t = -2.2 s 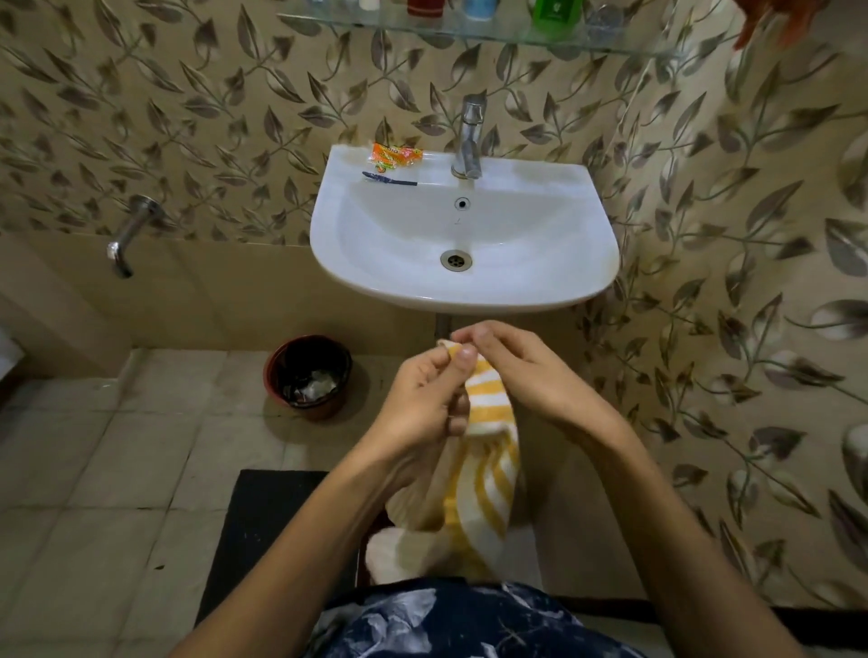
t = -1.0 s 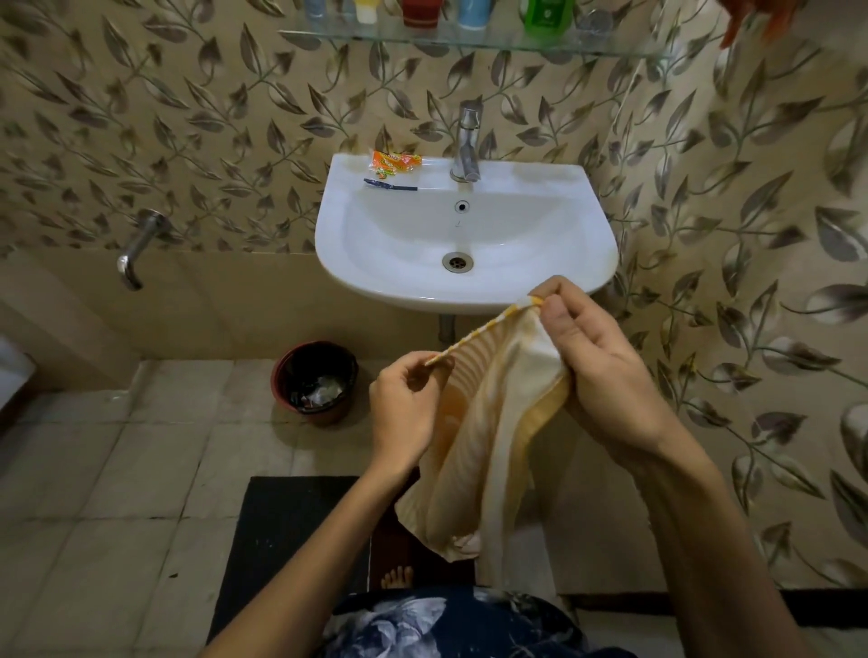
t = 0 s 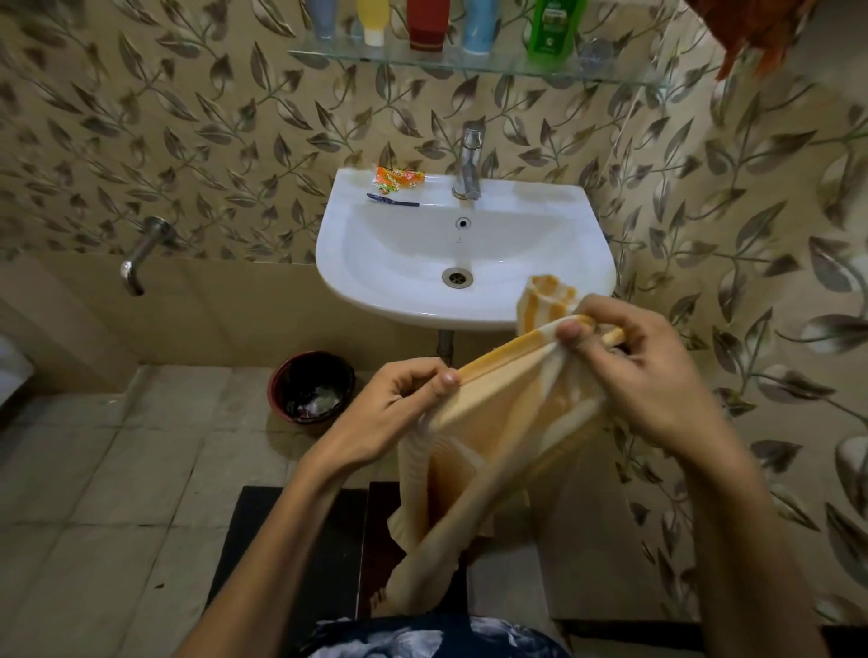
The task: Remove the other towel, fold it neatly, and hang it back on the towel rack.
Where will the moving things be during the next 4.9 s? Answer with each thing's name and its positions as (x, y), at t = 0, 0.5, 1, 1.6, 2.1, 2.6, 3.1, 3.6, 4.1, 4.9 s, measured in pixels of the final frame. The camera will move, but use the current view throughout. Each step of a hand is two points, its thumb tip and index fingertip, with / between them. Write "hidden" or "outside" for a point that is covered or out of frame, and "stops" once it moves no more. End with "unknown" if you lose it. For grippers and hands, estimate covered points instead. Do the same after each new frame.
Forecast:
yellow and white striped towel: (481, 434) (490, 449) (457, 446) (476, 396) (393, 434) (400, 401) (459, 388) (432, 430) (460, 403) (440, 421)
left hand: (460, 369)/(459, 411) (461, 368)/(456, 368) (481, 381)/(465, 376) (425, 382)/(417, 401) (404, 363)/(407, 365) (408, 334)/(385, 372) (393, 316)/(402, 350) (436, 334)/(432, 379) (398, 318)/(359, 359) (440, 340)/(411, 373)
right hand: (550, 315)/(561, 348) (596, 330)/(598, 307) (471, 344)/(494, 361) (573, 280)/(594, 302) (398, 348)/(415, 368) (448, 315)/(458, 334) (572, 295)/(571, 262) (428, 343)/(444, 354) (566, 299)/(575, 313) (458, 342)/(483, 355)

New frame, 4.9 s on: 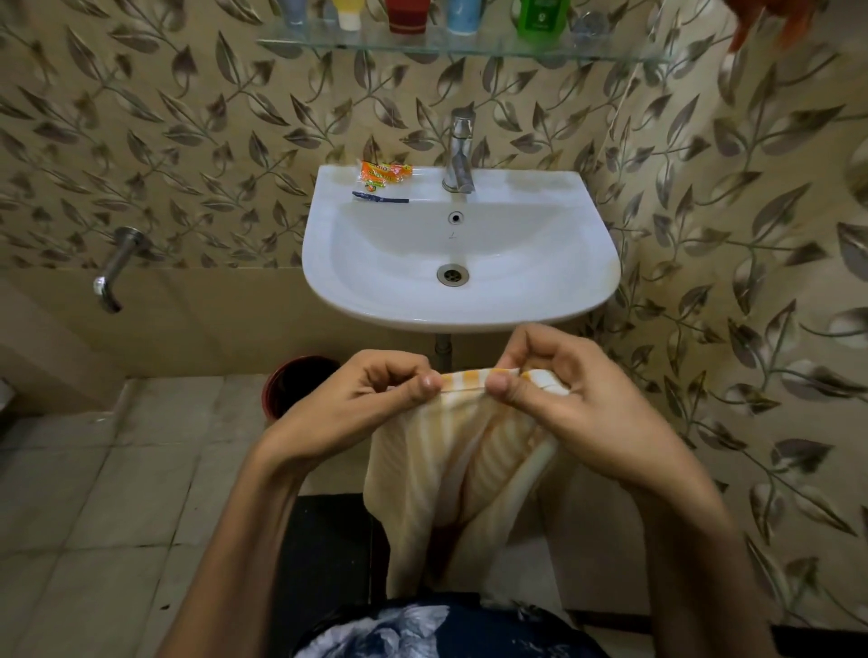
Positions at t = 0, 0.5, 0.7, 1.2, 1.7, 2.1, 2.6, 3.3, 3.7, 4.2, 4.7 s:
yellow and white striped towel: (458, 468) (462, 470) (451, 480) (465, 454) (450, 483) (457, 489) (448, 511) (438, 533) (433, 494) (428, 534) (435, 506)
left hand: (451, 371)/(421, 414) (456, 368)/(459, 396) (470, 372)/(471, 402) (427, 363)/(417, 406) (450, 374)/(426, 419) (436, 382)/(426, 417) (443, 404)/(426, 448) (457, 415)/(451, 440) (405, 403)/(379, 444) (444, 414)/(431, 447) (423, 410)/(411, 446)
right hand: (474, 376)/(501, 387) (505, 375)/(496, 346) (457, 372)/(471, 394) (553, 351)/(549, 359) (470, 394)/(491, 402) (512, 400)/(511, 389) (472, 413)/(484, 424) (422, 443)/(415, 437) (492, 413)/(511, 427) (416, 436)/(418, 435) (479, 418)/(487, 425)

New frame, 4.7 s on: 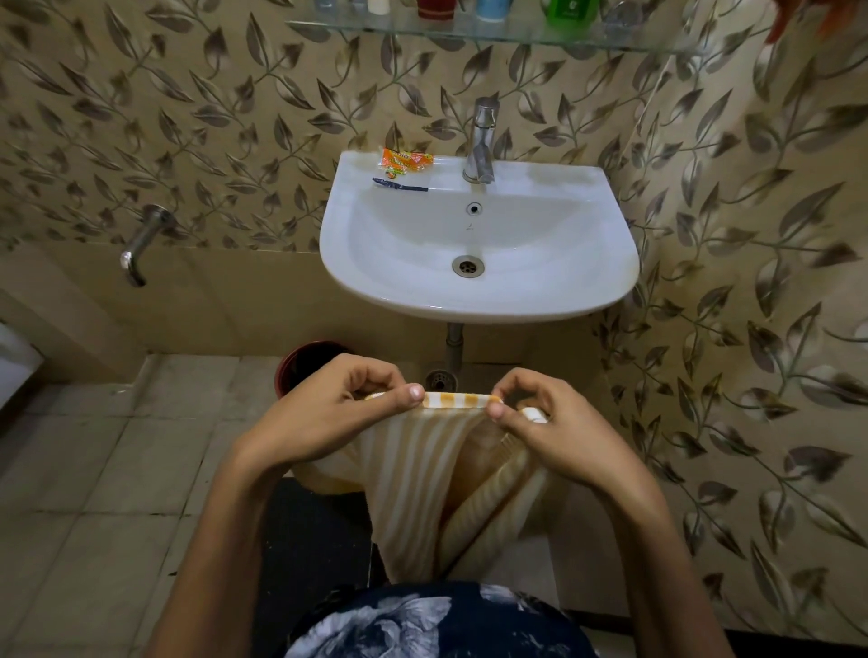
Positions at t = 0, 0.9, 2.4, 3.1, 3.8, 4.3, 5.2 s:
yellow and white striped towel: (434, 482) (437, 494) (453, 452) (475, 422) (481, 420) (499, 417) (458, 427)
left hand: (427, 384)/(414, 422) (449, 393)/(431, 400) (487, 370)/(484, 380) (430, 407)/(426, 418) (474, 415)/(482, 406) (465, 385)/(474, 378) (438, 402)/(435, 428)
right hand: (483, 400)/(491, 408) (481, 394)/(465, 391) (489, 324)/(482, 320) (564, 266)/(564, 250) (551, 278)/(551, 263) (622, 257)/(612, 238) (546, 316)/(561, 362)

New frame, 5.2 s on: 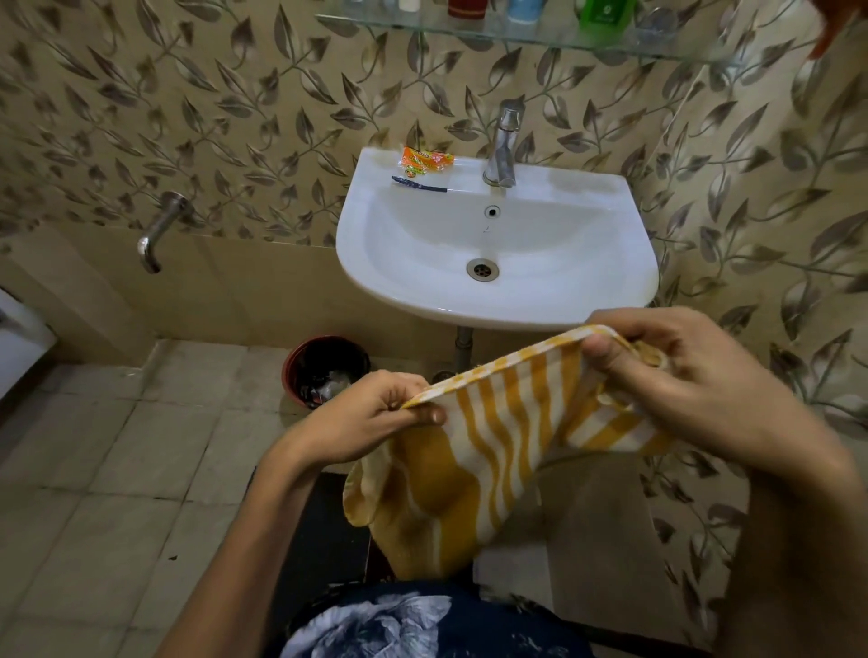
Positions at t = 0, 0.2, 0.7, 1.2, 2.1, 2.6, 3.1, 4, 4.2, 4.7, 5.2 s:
yellow and white striped towel: (475, 441) (496, 429) (474, 502) (479, 490) (496, 497) (547, 432) (487, 483) (498, 468) (501, 481) (469, 504) (480, 485)
left hand: (453, 412)/(448, 438) (460, 406)/(465, 421) (487, 410)/(466, 429) (483, 425)/(453, 456) (458, 402)/(477, 393) (446, 410)/(428, 439) (452, 420)/(476, 432) (413, 423)/(418, 443) (431, 441)/(462, 438) (456, 435)/(474, 436) (434, 420)/(442, 446)
right hand: (575, 335)/(586, 382) (617, 332)/(603, 365) (463, 439)/(459, 388) (526, 364)/(520, 390) (523, 428)/(528, 446) (681, 301)/(664, 330) (470, 417)/(457, 386) (576, 367)/(598, 418) (570, 430)/(558, 425) (488, 417)/(500, 438) (531, 417)/(514, 385)

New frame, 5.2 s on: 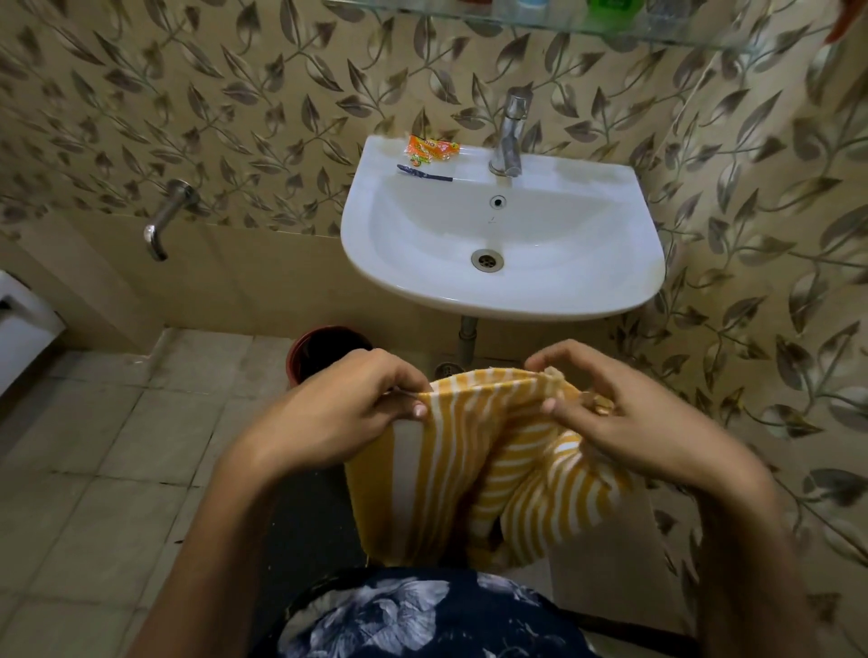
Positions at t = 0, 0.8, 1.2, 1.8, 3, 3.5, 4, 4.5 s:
yellow and white striped towel: (481, 468) (468, 478) (420, 468) (452, 462) (554, 395) (477, 386) (508, 386) (520, 392)
left hand: (436, 403)/(444, 429) (475, 402)/(482, 382) (472, 385)/(481, 362) (494, 425)/(489, 407) (410, 400)/(391, 401) (379, 301)/(298, 315) (365, 416)/(345, 380) (439, 384)/(476, 361)
right hand: (533, 402)/(516, 370) (513, 378)/(521, 363) (463, 402)/(465, 351) (512, 397)/(498, 393) (733, 286)/(766, 270) (689, 311)/(703, 312) (623, 312)/(605, 313) (668, 277)/(637, 269)

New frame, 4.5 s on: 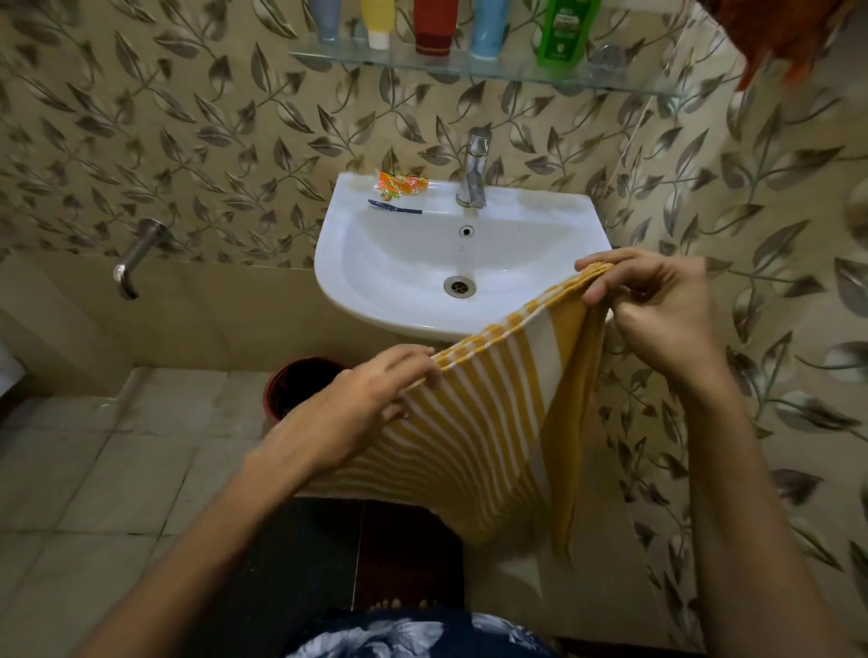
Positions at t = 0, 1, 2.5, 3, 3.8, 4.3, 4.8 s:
yellow and white striped towel: (488, 414) (395, 440) (455, 323) (707, 103) outside outside outside
left hand: (412, 410)/(445, 386) (395, 336)/(388, 322) (382, 227)/(393, 234) unknown
right hand: (616, 300)/(585, 294) (416, 377)/(414, 348) (581, 246)/(563, 261) unknown

